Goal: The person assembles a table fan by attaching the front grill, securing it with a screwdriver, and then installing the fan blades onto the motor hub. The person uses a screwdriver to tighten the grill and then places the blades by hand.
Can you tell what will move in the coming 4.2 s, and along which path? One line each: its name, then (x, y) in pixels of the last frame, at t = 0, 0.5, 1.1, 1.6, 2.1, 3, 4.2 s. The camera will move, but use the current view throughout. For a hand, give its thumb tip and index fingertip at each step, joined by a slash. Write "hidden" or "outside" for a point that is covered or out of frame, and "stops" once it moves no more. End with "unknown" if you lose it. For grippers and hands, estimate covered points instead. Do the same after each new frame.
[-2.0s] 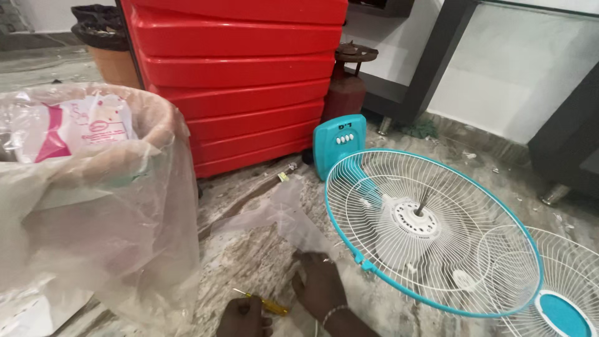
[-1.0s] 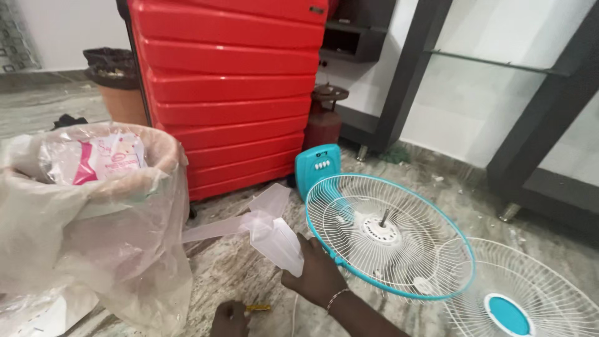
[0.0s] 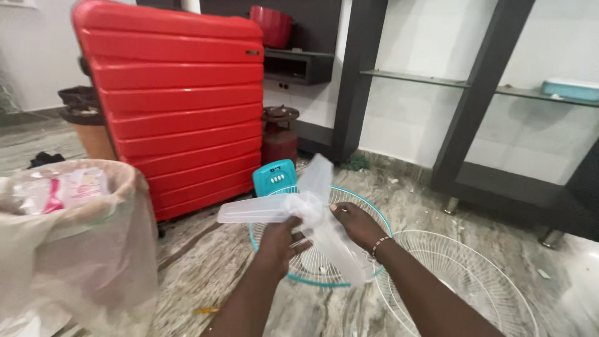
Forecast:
translucent three-blade fan propeller: (304, 208) (326, 222) (325, 210) (318, 216) (318, 220) (327, 223) (325, 223)
left hand: (299, 219)/(301, 215) (323, 246)/(316, 232) (321, 241)/(322, 231) (320, 234)/(319, 227) (321, 237)/(315, 230) (322, 215)/(319, 213) (328, 216)/(318, 212)
right hand: (333, 208)/(335, 210) (342, 225)/(345, 223) (339, 208)/(340, 208) (329, 210)/(331, 207) (325, 214)/(328, 211) (327, 220)/(328, 212) (395, 231)/(398, 235)

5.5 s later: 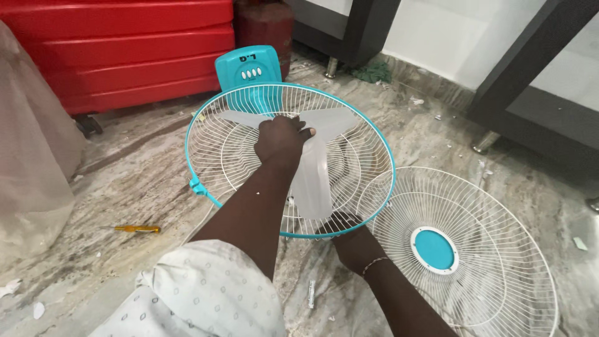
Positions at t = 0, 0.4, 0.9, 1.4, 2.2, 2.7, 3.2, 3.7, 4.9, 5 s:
white plastic blade cap nut: hidden hidden (345, 136) (309, 127) (298, 128) stops
left hand: (314, 132)/(302, 125) (315, 132)/(300, 126) (315, 136)/(305, 122) (320, 139)/(277, 102) (313, 151)/(281, 112) (314, 148)/(287, 120) (310, 149)/(286, 117) (305, 146)/(286, 120) (319, 148)/(288, 122) (318, 148)/(288, 123)
right hand: (335, 236)/(329, 228) (381, 264)/(365, 250) (333, 136)/(338, 123) (306, 128)/(310, 121) (292, 132)/(293, 121) (303, 137)/(300, 121) (303, 140)/(323, 116) (301, 144)/(321, 101) (303, 133)/(297, 121) (303, 134)/(296, 120)

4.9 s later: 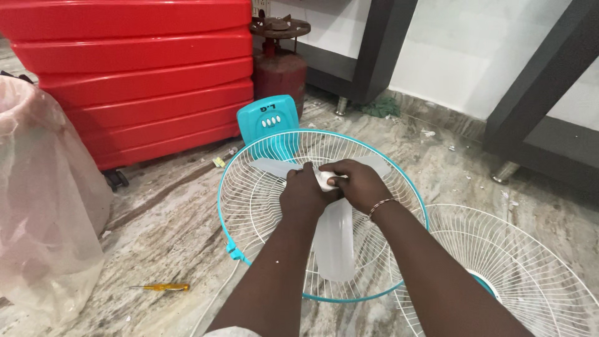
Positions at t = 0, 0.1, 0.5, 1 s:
left hand: (346, 195)/(312, 170) (344, 195)/(312, 171) (341, 197)/(315, 169) (335, 199)/(326, 169)

